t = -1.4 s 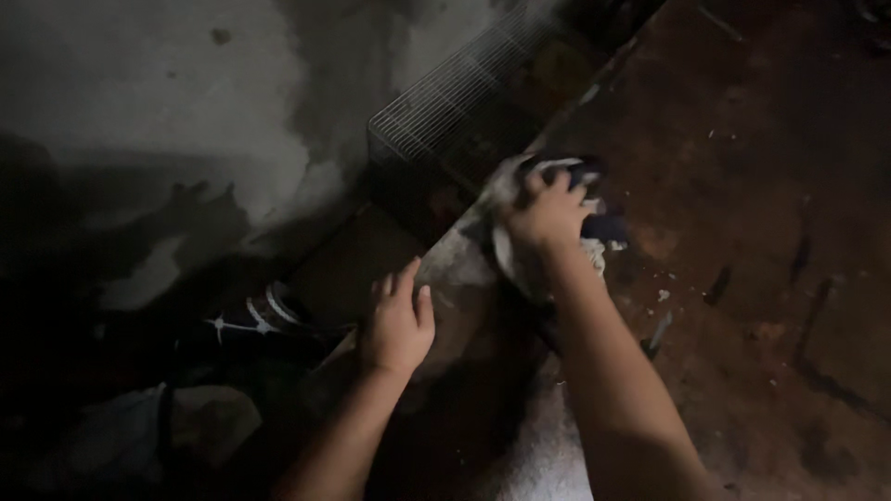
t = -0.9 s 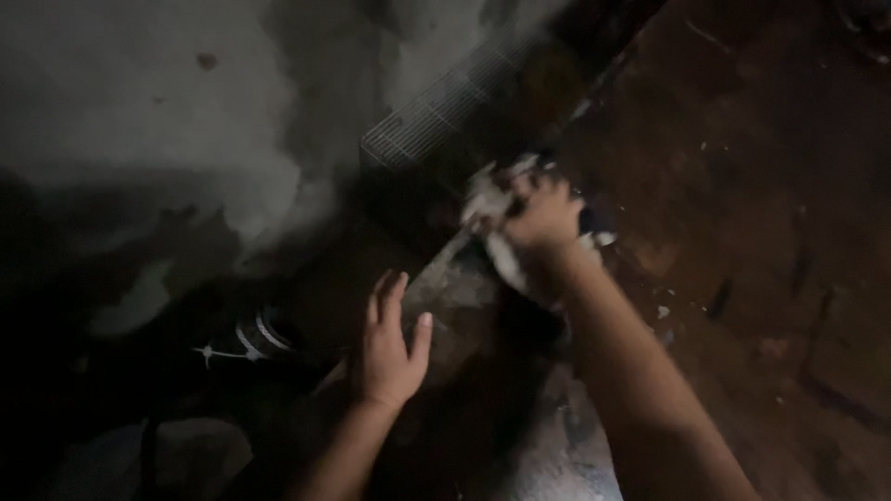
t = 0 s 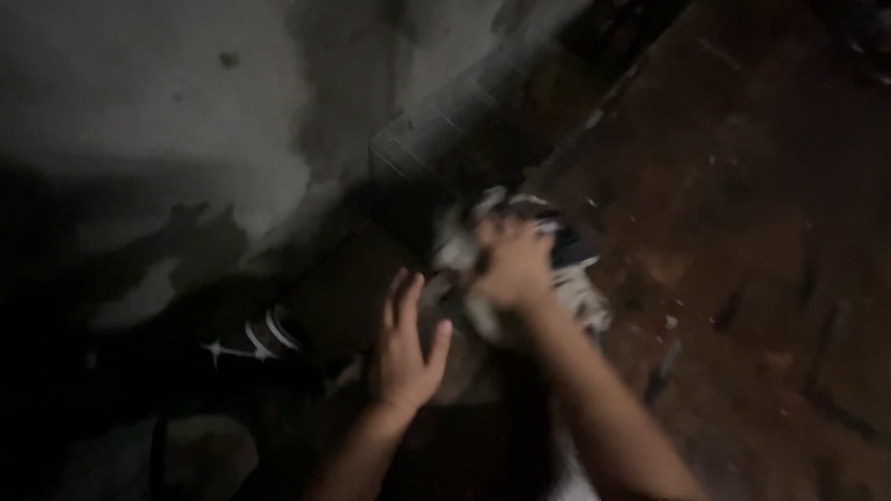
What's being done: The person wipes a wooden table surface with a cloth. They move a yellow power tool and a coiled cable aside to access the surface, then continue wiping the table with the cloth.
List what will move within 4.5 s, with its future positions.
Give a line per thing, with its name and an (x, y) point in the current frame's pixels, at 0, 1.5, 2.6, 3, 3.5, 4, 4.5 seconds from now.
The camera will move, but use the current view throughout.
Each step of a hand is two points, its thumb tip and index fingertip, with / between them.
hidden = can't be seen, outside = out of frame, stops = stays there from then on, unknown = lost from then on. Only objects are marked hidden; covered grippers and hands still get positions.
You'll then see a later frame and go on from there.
white and navy cloth: (522, 267) (530, 388) outside (663, 435) outside outside outside
left hand: (445, 315)/(417, 268) (466, 318)/(442, 267) outside/(496, 475) outside outside outside outside
right hand: (464, 280)/(488, 221) (473, 402)/(489, 334) outside (600, 409)/(637, 362) outside/(633, 496) outside outside

